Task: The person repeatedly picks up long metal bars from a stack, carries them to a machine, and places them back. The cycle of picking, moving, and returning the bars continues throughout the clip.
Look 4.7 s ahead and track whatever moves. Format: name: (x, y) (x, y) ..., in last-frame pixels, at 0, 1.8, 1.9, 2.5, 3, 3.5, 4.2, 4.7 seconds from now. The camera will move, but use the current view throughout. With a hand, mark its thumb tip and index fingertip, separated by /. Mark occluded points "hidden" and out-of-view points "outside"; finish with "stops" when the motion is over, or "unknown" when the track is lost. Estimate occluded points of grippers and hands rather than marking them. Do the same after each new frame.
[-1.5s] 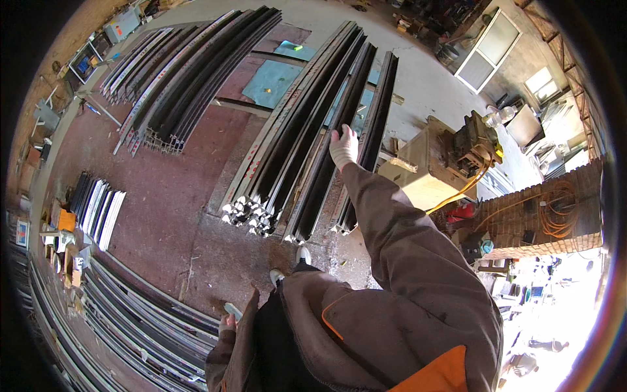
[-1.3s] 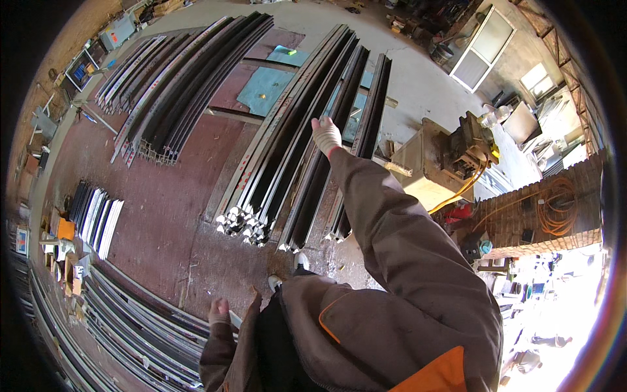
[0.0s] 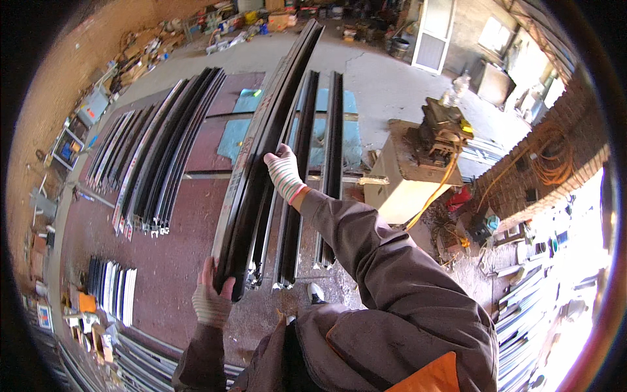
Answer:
long black metal bar with printed film: (260, 157) (484, 390) (483, 389) (501, 384) (507, 377) (509, 288) (448, 242) (449, 240)
left hand: (231, 282)/(207, 260) (336, 316)/(339, 299) (332, 315)/(333, 300) (333, 293)/(330, 288) (373, 271)/(373, 260) (444, 248)/(437, 249) (453, 180)/(441, 192) (450, 177)/(437, 190)
right hand: (266, 155)/(273, 146) outside outside (500, 385)/(492, 381) (501, 379)/(498, 371) (495, 312)/(484, 321) (466, 285)/(462, 294) (464, 280)/(461, 292)

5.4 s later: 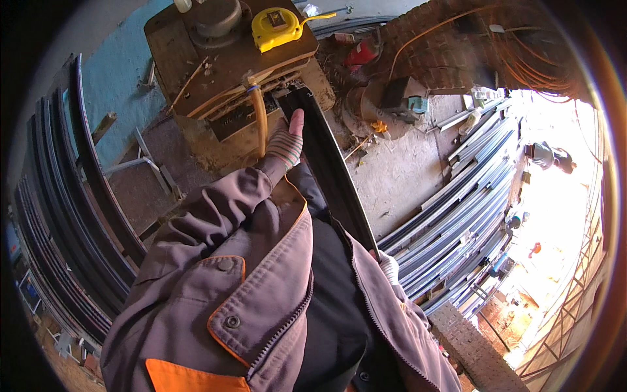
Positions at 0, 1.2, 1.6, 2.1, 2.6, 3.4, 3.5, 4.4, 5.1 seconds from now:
long black metal bar with printed film: (340, 186) (321, 173) (322, 189) (460, 241) (422, 296) (373, 222) (368, 215) (329, 200) (327, 190)
left hand: (296, 111)/(292, 125) (291, 109)/(273, 106) (295, 121)/(285, 119) (377, 211)/(368, 209) (398, 251)/(386, 243) (369, 226)/(360, 222) (369, 226)/(353, 220) (297, 121)/(291, 125) (290, 124)/(272, 128)
right hand: (372, 252)/(370, 259) (341, 216)/(339, 216) (337, 222)/(338, 222) (428, 266)/(424, 265) (427, 330)/(435, 308) (373, 286)/(384, 270) (372, 279)/(375, 265) (367, 265)/(365, 271) (369, 266)/(370, 274)

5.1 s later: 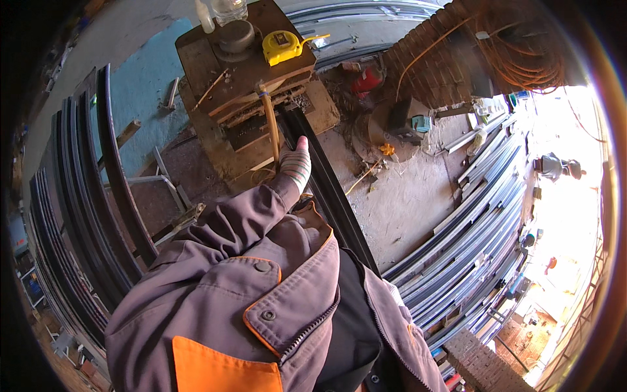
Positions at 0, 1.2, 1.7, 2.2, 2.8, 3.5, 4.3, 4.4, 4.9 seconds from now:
long black metal bar with printed film: (335, 204) (333, 205) (319, 193) (352, 237) (356, 284) (309, 341) (170, 296) (167, 287) (137, 235)
left hand: (299, 142)/(283, 144) (300, 130)/(284, 142) (290, 124)/(270, 135) (334, 199)/(306, 192) (285, 307)/(279, 304) (278, 357)/(267, 360) (230, 354)/(227, 361) (227, 350)/(224, 357) (190, 304)/(187, 312)
right hand: (379, 282)/(380, 291) (371, 274)/(369, 281) (345, 237)/(340, 239) (381, 276)/(377, 273) (400, 274)/(401, 261) (340, 298)/(345, 272) (144, 231)/(148, 213) (140, 222)/(145, 201) (119, 178)/(131, 172)

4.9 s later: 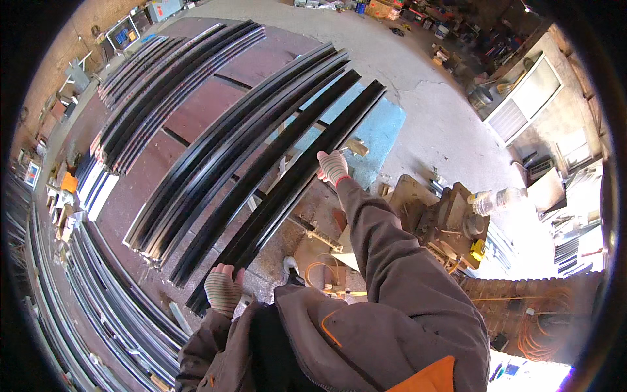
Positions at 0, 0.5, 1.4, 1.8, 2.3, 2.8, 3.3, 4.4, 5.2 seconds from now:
long black metal bar with printed film: (284, 191) (292, 191) (273, 233) (227, 273) (157, 299) (114, 241) (123, 202) (173, 122) (198, 119)
long black metal bar with printed film: (302, 188) (297, 199) (263, 219) (216, 258) (148, 283) (110, 229) (119, 196) (168, 119) (191, 118)
left hand: (241, 272)/(232, 271) (257, 267)/(250, 262) (211, 313)/(196, 304) (180, 345)/(151, 333) (146, 367)/(121, 350) (108, 332)/(90, 313) (91, 280)/(87, 266) (135, 202)/(139, 195) (130, 256)/(132, 257)
right hand: (320, 152)/(325, 161) (328, 155)/(344, 152) (332, 173)/(325, 170) (292, 190)/(282, 188) (204, 240)/(195, 233) (155, 182)/(152, 186) (166, 151)/(170, 154) (172, 159)/(186, 156) (183, 148)/(193, 151)

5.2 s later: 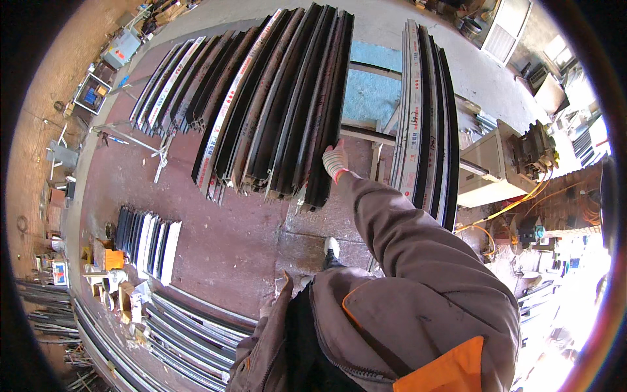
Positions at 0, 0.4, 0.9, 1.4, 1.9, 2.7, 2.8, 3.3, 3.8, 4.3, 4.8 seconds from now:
long black metal bar with printed film: (325, 108) (325, 102) (322, 94) stops
long black metal bar: (451, 137) (451, 137) (451, 137) (451, 137) (451, 137) (459, 160) (459, 157) (457, 143) stops
left hand: (276, 296)/(273, 295) (274, 292)/(270, 291) (265, 280)/(258, 278) (279, 277)/(275, 277) (342, 288)/(338, 280) (443, 238)/(441, 210) (444, 236)/(440, 207) (442, 213)/(444, 190) (447, 215)/(447, 195) (440, 213)/(438, 195) (414, 150)/(406, 137)
right hand: (330, 142)/(336, 144) (327, 147)/(325, 155) (327, 190)/(338, 174) (416, 282)/(416, 270) (432, 295)/(436, 288) (418, 319)/(418, 315) (419, 319)/(420, 315) (436, 312)/(437, 308) (440, 306)/(440, 303) (459, 295)/(457, 294) (462, 285)/(460, 286)

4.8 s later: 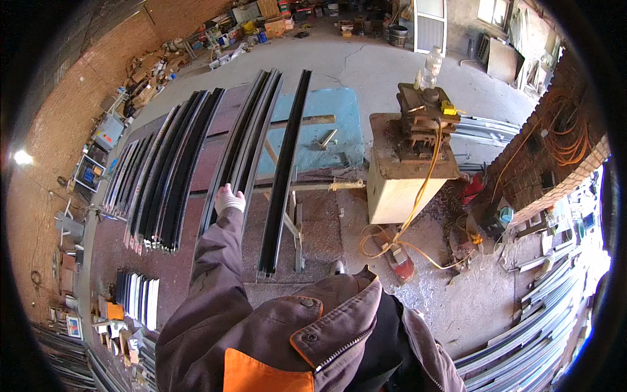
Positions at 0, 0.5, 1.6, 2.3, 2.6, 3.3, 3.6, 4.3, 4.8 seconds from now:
long black metal bar with printed film: (233, 152) (232, 151) (225, 125) (452, 270) (452, 336) (432, 359) (400, 379) (391, 380) (398, 364)
left hand: (239, 193)/(227, 185) (232, 173)/(225, 178) (197, 191)/(186, 196) (355, 256)/(349, 253) (414, 307)/(419, 308) (385, 309)/(394, 299) (314, 300)/(312, 293) (319, 295)/(318, 290) (345, 291)/(343, 285)
right hand: (402, 311)/(401, 312) (395, 286)/(393, 289) (395, 288)/(397, 285) (459, 343)/(478, 335) (451, 353)/(476, 338) (413, 388)/(410, 385) (394, 390)/outside outside outside

